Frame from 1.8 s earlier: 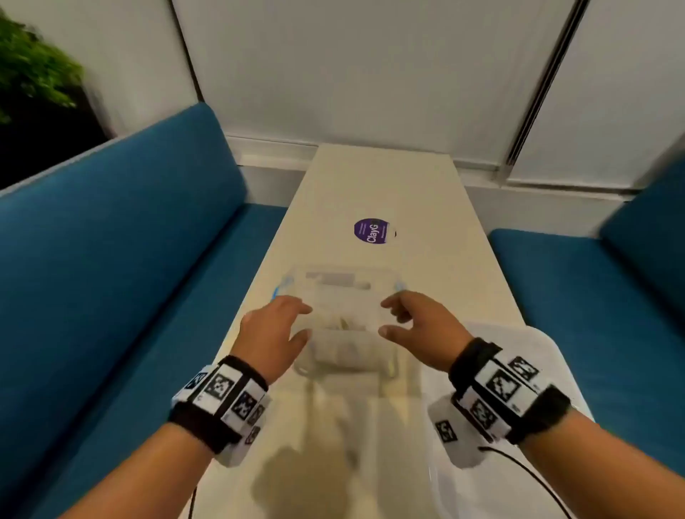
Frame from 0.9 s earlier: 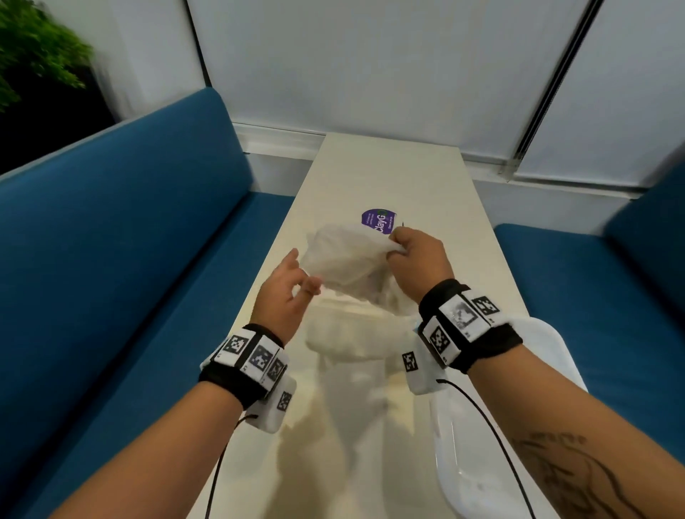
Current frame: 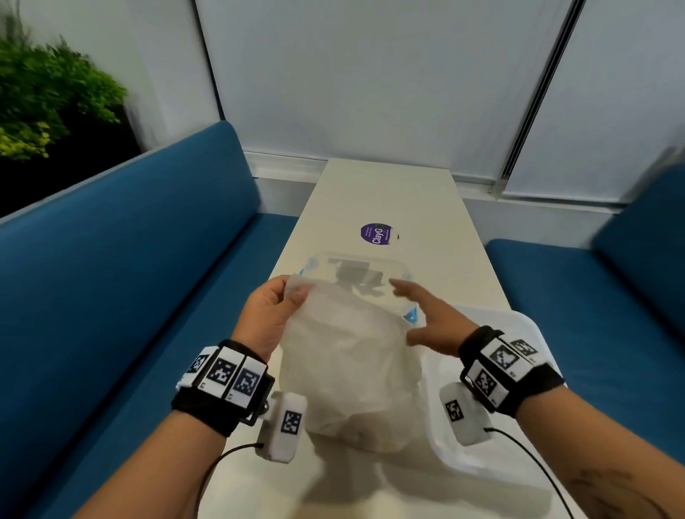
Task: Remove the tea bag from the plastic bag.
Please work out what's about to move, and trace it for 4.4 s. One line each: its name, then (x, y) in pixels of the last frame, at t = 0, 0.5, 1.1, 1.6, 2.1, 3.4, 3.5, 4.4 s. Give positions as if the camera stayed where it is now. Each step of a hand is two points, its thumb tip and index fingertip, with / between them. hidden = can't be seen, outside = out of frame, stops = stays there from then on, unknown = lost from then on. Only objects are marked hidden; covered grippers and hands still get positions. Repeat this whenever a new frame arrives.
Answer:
translucent plastic bag of tea bags: (351, 366) (352, 353) (373, 349) (351, 359) (335, 369) (335, 378) (340, 381) (331, 396)
left hand: (307, 286)/(313, 285) (289, 271)/(282, 241) (293, 261)/(292, 264) (287, 269)/(285, 285) (277, 319)/(268, 332) (296, 352)/(324, 363) (295, 362)/(322, 373) (285, 353)/(295, 368)
right hand: (402, 340)/(386, 284) (420, 272)/(410, 267) (478, 270)/(467, 260) (384, 301)/(380, 307) (368, 356)/(391, 288) (384, 326)/(361, 336) (375, 327)/(348, 346) (358, 396)/(366, 333)

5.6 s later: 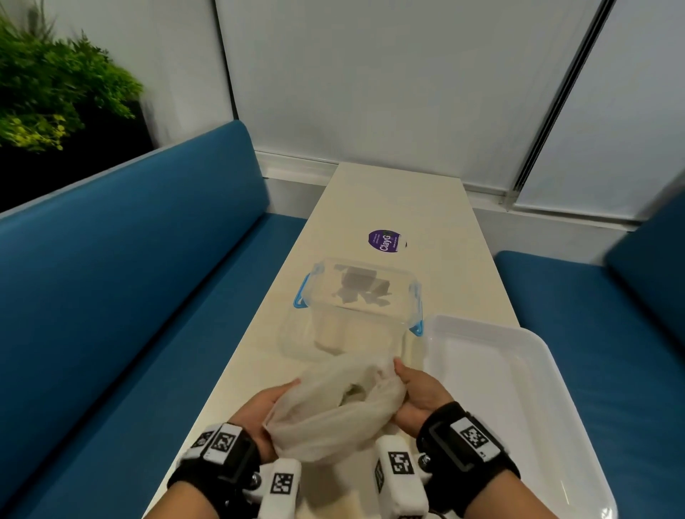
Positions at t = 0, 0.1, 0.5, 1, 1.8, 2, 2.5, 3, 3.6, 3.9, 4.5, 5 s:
translucent plastic bag of tea bags: (335, 408) (335, 409) (340, 400) (352, 390) (337, 403) (338, 404) (337, 401) (338, 409) (340, 412) (340, 419) (338, 417) (346, 413)
bunch of tea bags: hidden hidden hidden hidden hidden hidden hidden hidden hidden hidden (331, 385) (352, 367)
left hand: (310, 378)/(332, 395) (312, 386)/(332, 399) (321, 380)/(284, 347) (309, 405)/(320, 370) (305, 372)/(319, 387) (296, 376)/(317, 381) (309, 382)/(308, 351) (315, 425)/(324, 361) (302, 383)/(326, 361) (313, 388)/(329, 355) (308, 387)/(322, 352) (311, 371)/(319, 350)
right hand: (386, 357)/(364, 359) (371, 358)/(349, 365) (368, 391)/(387, 351) (386, 377)/(376, 370) (376, 353)/(362, 360) (367, 360)/(357, 373) (375, 372)/(360, 350) (350, 426)/(343, 366) (353, 417)/(349, 360) (333, 406)/(327, 376) (345, 412)/(333, 384) (361, 376)/(357, 369)

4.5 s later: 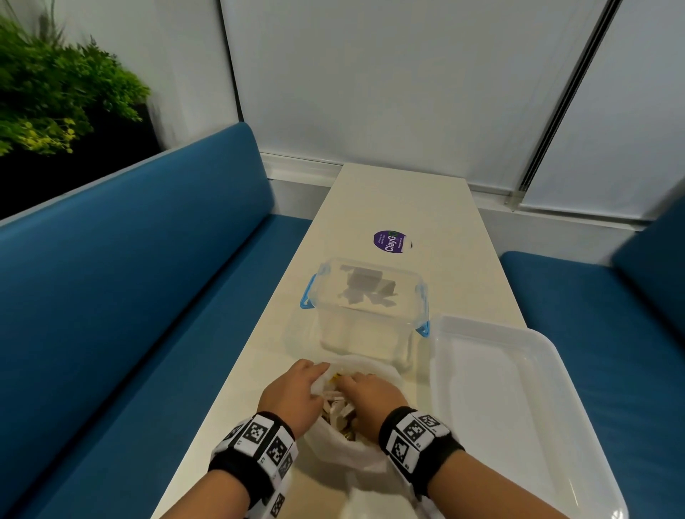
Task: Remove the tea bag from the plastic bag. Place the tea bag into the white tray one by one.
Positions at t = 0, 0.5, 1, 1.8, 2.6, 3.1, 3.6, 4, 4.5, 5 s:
translucent plastic bag of tea bags: (345, 417) (353, 413) (340, 402) stops
bunch of tea bags: (338, 385) (360, 368) (376, 349) (418, 369) (463, 381) (441, 391) (435, 397) (435, 399) (434, 404) (440, 407)
tea bag with yellow tag: hidden hidden hidden hidden (484, 373) (491, 342) (454, 359) (449, 362) (448, 358) (452, 350)
left hand: (316, 387)/(329, 352) (318, 371)/(326, 350) (364, 326)/(399, 339) (418, 364)/(439, 340) (467, 379)/(490, 381) (448, 386)/(465, 380) (440, 386)/(459, 382) (441, 387)/(459, 384) (440, 396)/(460, 390) (443, 400)/(465, 393)
right hand: (352, 413)/(340, 384) (368, 376)/(364, 369) (371, 344)/(369, 332) (448, 356)/(450, 346) (499, 369)/(481, 363) (495, 326)/(496, 333) (470, 345)/(461, 343) (458, 372)/(457, 369) (454, 370)/(456, 366) (456, 348)/(459, 345)

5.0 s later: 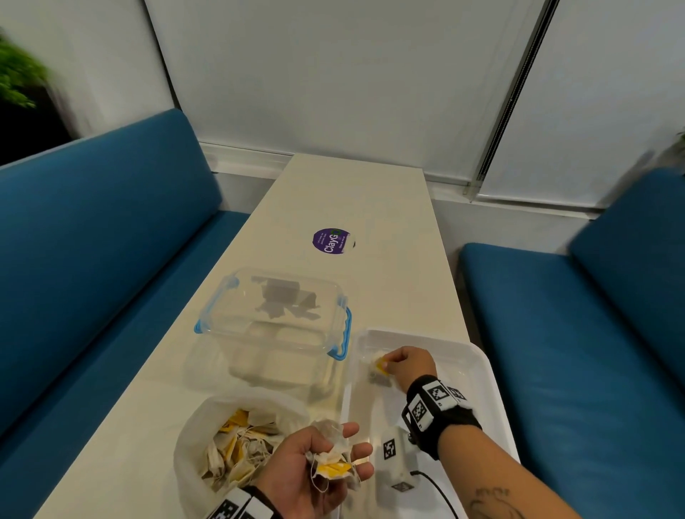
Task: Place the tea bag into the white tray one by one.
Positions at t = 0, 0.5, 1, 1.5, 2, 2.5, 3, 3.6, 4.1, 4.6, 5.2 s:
bunch of tea bags: (333, 459) (339, 460) (337, 460) (337, 461) (337, 433) (346, 421) (340, 426) (335, 409) (345, 416) (345, 421) (347, 421)
tea bag with yellow tag: hidden hidden hidden hidden hidden hidden (357, 425) (377, 410) (398, 369) (373, 366) (372, 366)
left hand: (336, 452)/(368, 437) (343, 447)/(375, 438) (341, 448)/(372, 437) (342, 447)/(371, 444) (338, 418)/(367, 401) (341, 387)/(361, 376) (356, 416)/(348, 394) (350, 404)/(343, 390) (356, 423)/(355, 394) (359, 433)/(362, 405) (360, 433)/(363, 405)
right hand: (382, 367)/(383, 365) (385, 363)/(381, 350) (383, 360)/(380, 352) (385, 356)/(379, 349) (379, 355)/(380, 349) (345, 454)/(354, 413) (350, 421)/(378, 444) (391, 406)/(400, 403) (407, 362)/(400, 359) (381, 373)/(380, 358) (379, 367)/(385, 357)

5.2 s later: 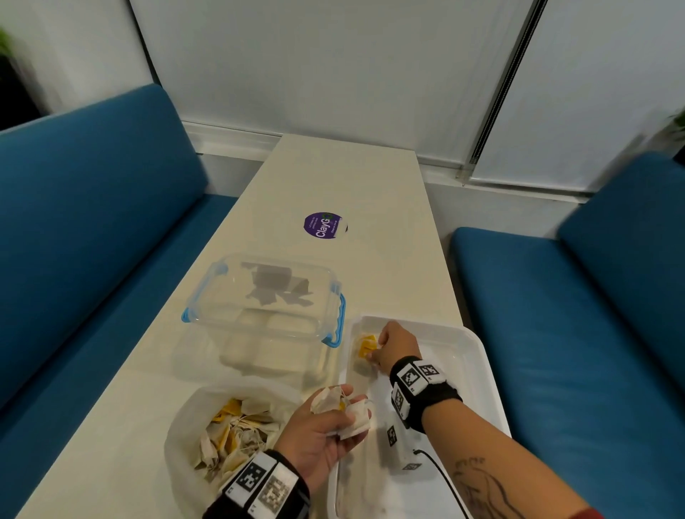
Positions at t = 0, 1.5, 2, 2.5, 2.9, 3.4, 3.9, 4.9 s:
bunch of tea bags: (342, 409) (335, 392) (328, 386) (331, 387) (337, 391) (334, 387) (342, 384) (336, 411)
tea bag with yellow tag: hidden (366, 433) (358, 441) (371, 400) (376, 423) (396, 401) (382, 396) (361, 366)
left hand: (356, 420)/(359, 392) (366, 405)/(362, 384) (354, 394)/(350, 375) (367, 392)/(361, 378) (370, 397)/(363, 389) (362, 386)/(360, 381) (371, 392)/(367, 387) (345, 384)/(355, 397)
right hand: (374, 352)/(380, 343) (362, 403)/(371, 398) (343, 419)/(367, 400) (374, 398)/(365, 393) (374, 385)/(373, 387) (402, 367)/(407, 380) (384, 388)/(395, 393) (372, 351)/(391, 346)

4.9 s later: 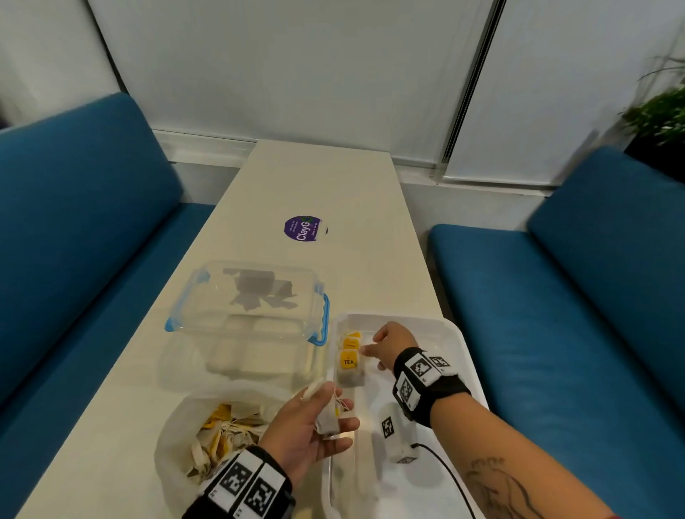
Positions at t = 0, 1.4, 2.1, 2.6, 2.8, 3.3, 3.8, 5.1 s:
bunch of tea bags: (325, 407) (346, 409) hidden hidden hidden hidden hidden hidden
tea bag with yellow tag: hidden (359, 404) (379, 371) (349, 374) (347, 373) (347, 377) hidden hidden
tea bag with yellow tag: hidden hidden (332, 424) (317, 432) (313, 432) (323, 406) (338, 407) (378, 403)
left hand: (333, 380)/(343, 392) (338, 380)/(358, 383) (354, 400)/(344, 406) (335, 411)/(336, 411) (332, 411)/(327, 408) (329, 383)/(347, 376) (337, 385)/(363, 355) (371, 388)/(380, 382)
right hand: (358, 347)/(376, 341) (360, 403)/(367, 402) (388, 352)/(387, 363) (356, 372)/(357, 365) (354, 369)/(357, 365) (361, 379)/(357, 367) (348, 412)/(350, 411) (382, 381)/(383, 393)

